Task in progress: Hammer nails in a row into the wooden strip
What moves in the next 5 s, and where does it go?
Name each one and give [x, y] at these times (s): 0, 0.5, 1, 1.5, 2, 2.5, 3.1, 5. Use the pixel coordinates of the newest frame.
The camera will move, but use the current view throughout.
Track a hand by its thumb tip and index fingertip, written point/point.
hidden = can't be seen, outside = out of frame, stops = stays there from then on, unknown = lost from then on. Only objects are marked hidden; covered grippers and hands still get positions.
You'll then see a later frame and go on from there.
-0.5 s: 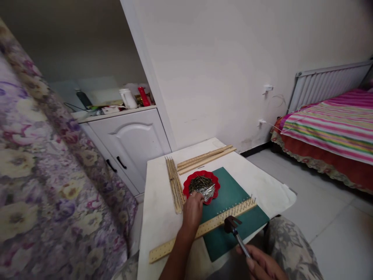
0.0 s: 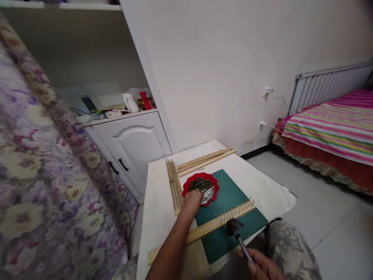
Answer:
claw hammer with metal shaft: hidden [245, 248] [251, 244] [256, 246] [256, 245] [250, 246] [230, 239] hidden
small steel nail: hidden hidden [245, 270] [215, 237] [216, 222] [219, 223] hidden hidden

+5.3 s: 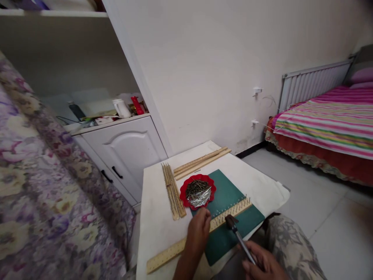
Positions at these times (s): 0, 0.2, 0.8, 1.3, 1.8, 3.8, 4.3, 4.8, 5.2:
claw hammer with metal shaft: hidden [244, 237] [246, 240] [248, 240] [247, 241] hidden hidden hidden [248, 251]
small steel nail: hidden [237, 257] [235, 256] [212, 220] [214, 221] hidden hidden hidden hidden
left hand: [209, 218]/[212, 222] [230, 258]/[232, 262] [232, 252]/[232, 255] [211, 220]/[213, 224] [212, 220]/[214, 223] [202, 200]/[204, 202] [203, 199]/[204, 202] [213, 229]/[216, 232] [239, 275]/[239, 279]

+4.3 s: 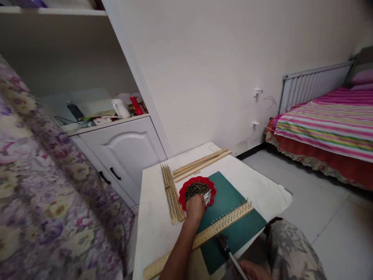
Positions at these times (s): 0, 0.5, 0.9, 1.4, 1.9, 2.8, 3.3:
claw hammer with metal shaft: hidden hidden [250, 260] [245, 275] outside [236, 262] [228, 255]
small steel nail: hidden hidden outside outside [213, 231] [216, 231] hidden
left hand: [203, 202]/[204, 205] [213, 236]/[216, 238] outside outside [212, 233]/[214, 235] [214, 232]/[217, 233] [214, 233]/[216, 237]

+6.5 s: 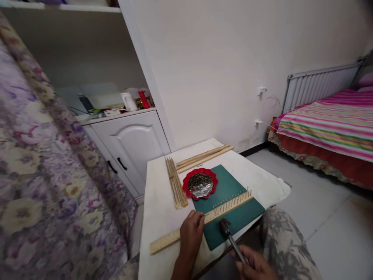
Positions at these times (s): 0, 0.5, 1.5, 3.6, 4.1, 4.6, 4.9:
claw hammer with metal shaft: hidden [235, 246] [230, 230] hidden [233, 248] stops
small steel nail: [204, 215] [208, 214] [210, 210] hidden hidden hidden hidden
small steel nail: hidden hidden hidden hidden [203, 219] [208, 217] [211, 213]
left hand: [202, 217]/[206, 220] [205, 216]/[208, 219] [210, 213]/[211, 216] [204, 191]/[205, 192] [202, 220]/[204, 224] [206, 219]/[209, 224] [209, 218]/[212, 222]

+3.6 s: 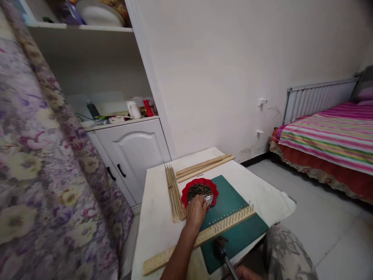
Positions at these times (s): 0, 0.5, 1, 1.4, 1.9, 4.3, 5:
small steel nail: hidden [203, 235] [208, 233] [211, 229] [214, 233] hidden hidden
left hand: [205, 203]/[205, 204] [202, 237]/[204, 241] [206, 236]/[209, 242] [209, 235]/[212, 239] [213, 233]/[214, 238] [206, 205]/[206, 204] [199, 208]/[202, 205]

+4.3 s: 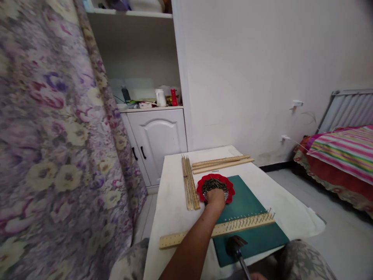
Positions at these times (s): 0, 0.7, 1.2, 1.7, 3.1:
claw hammer with metal shaft: hidden hidden [244, 273] [247, 273] [249, 261]
small steel nail: hidden hidden [210, 227] [215, 226] [224, 220]
left hand: [221, 198]/[220, 198] [215, 200]/[217, 198] [208, 229]/[212, 231] [211, 229]/[215, 231] [224, 221]/[225, 225]

